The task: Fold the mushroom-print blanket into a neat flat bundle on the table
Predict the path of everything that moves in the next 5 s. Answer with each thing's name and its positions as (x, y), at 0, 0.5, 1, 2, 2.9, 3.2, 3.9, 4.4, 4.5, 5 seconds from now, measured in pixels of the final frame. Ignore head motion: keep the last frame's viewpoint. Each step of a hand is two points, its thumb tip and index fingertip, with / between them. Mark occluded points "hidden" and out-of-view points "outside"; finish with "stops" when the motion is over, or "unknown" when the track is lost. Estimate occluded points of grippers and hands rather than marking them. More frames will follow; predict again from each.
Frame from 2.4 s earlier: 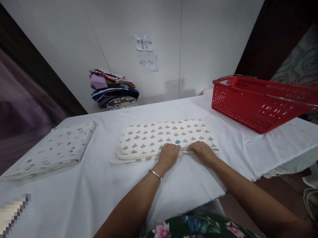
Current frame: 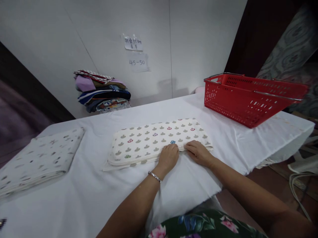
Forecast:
white mushroom-print blanket: (160, 138) (157, 139) (157, 139) (156, 139) (163, 142) (168, 141) stops
left hand: (177, 151)/(178, 152) (178, 151)/(181, 150) (179, 151)/(182, 148) (179, 151)/(182, 149) (184, 157)/(189, 155) (185, 159)/(188, 157) (158, 166)/(164, 161) (150, 167)/(156, 162) (151, 167)/(156, 162) (154, 166)/(156, 162)
right hand: (187, 151)/(183, 149) (186, 148)/(183, 148) (213, 139)/(212, 139) (204, 147)/(211, 147) (210, 144)/(212, 135) (212, 143)/(213, 134) (193, 158)/(189, 149) (169, 161)/(166, 161) stops

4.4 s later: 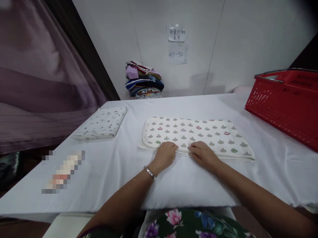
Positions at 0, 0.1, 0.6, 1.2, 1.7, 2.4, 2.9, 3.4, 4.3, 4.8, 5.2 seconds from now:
white mushroom-print blanket: (192, 136) (192, 136) (192, 135) (192, 137) (193, 137) (192, 135) (186, 135) (186, 136) (184, 132) stops
left hand: (173, 152)/(178, 150) (173, 152)/(178, 150) (176, 152)/(178, 149) (173, 152)/(175, 152) (150, 149)/(156, 146) (147, 131)/(142, 131) (153, 117)/(148, 117) (155, 116)/(152, 117) (175, 126)/(173, 118) (174, 125)/(174, 118) (173, 130)/(172, 121)
right hand: (191, 153)/(188, 151) (191, 153)/(188, 151) (193, 153)/(187, 150) (193, 157)/(188, 154) (194, 158)/(188, 155) (199, 149)/(194, 147) (229, 122)/(229, 124) (221, 118)/(225, 120) (193, 122)/(192, 116) (212, 123)/(213, 117) (215, 125)/(215, 119)

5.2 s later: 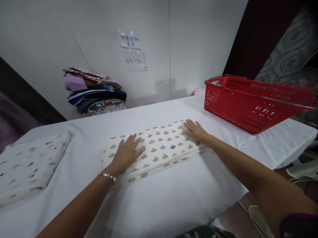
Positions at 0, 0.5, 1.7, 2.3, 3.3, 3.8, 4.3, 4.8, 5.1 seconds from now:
left hand: (142, 150)/(140, 139) (141, 157)/(140, 151) (170, 161)/(168, 163) (171, 161)/(168, 163) (175, 160)/(173, 161) (176, 156)/(176, 159) (180, 159)/(178, 159) (180, 157)/(179, 158) (180, 156)/(178, 157)
right hand: (184, 132)/(184, 125) (191, 136)/(188, 133) (194, 151)/(190, 151) (194, 149)/(192, 150) (198, 153)/(192, 150) (197, 152)/(192, 150) (196, 152)/(192, 152) (194, 151)/(196, 153) (195, 149)/(195, 150)

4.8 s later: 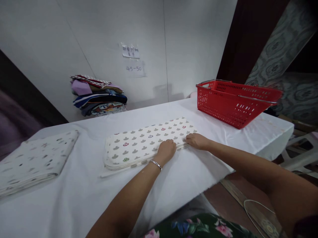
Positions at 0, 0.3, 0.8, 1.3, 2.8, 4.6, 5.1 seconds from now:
left hand: (175, 147)/(174, 149) (174, 147)/(174, 148) (177, 149)/(175, 149) (177, 149)/(176, 149) (175, 151)/(176, 151) (112, 153)/(106, 157) (112, 152)/(102, 152)
right hand: (187, 142)/(189, 145) (188, 141)/(188, 143) (191, 144)/(186, 143) (190, 144)/(186, 143) (192, 144)/(189, 136) unknown

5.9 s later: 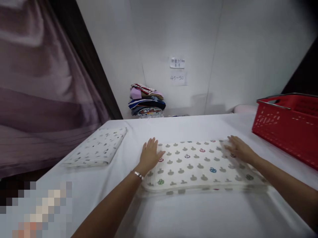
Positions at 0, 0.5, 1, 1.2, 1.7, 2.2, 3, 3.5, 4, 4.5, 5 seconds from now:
white mushroom-print blanket: (197, 163) (195, 164) (196, 163) (196, 163) (191, 163) (191, 162) (198, 162) (199, 169) stops
left hand: (161, 152)/(155, 142) (162, 151)/(154, 144) (169, 155)/(164, 145) (169, 155)/(164, 145) (169, 154)/(164, 145) (169, 154)/(164, 145) (165, 166)/(161, 155) (163, 190)/(164, 182) (167, 191)/(168, 192) (167, 192)/(168, 193) (165, 194)/(166, 191)
right hand: (226, 146)/(228, 139) (214, 149)/(215, 141) (192, 146)/(192, 137) (175, 152)/(175, 142) (189, 147)/(188, 139) (218, 146)/(219, 140) (217, 165)/(215, 157) (206, 185)/(201, 173) (183, 189)/(179, 189) stops

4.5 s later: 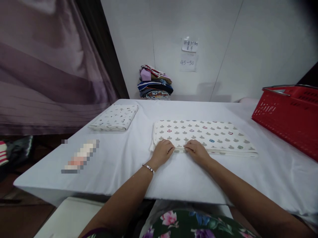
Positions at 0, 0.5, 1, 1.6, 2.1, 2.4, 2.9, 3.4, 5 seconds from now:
left hand: (174, 148)/(175, 150) (173, 150)/(173, 149) (170, 150)/(172, 149) (173, 149)/(175, 148) (173, 148)/(175, 147) (173, 148)/(175, 147) (172, 149)/(175, 148) (168, 150)/(175, 147) (190, 146)/(191, 148)
right hand: (186, 147)/(183, 149) (186, 148)/(183, 149) (186, 149)/(182, 149) (196, 149)/(192, 147) (264, 148)/(258, 148) (252, 145)/(255, 154) (247, 148)/(255, 155) unknown

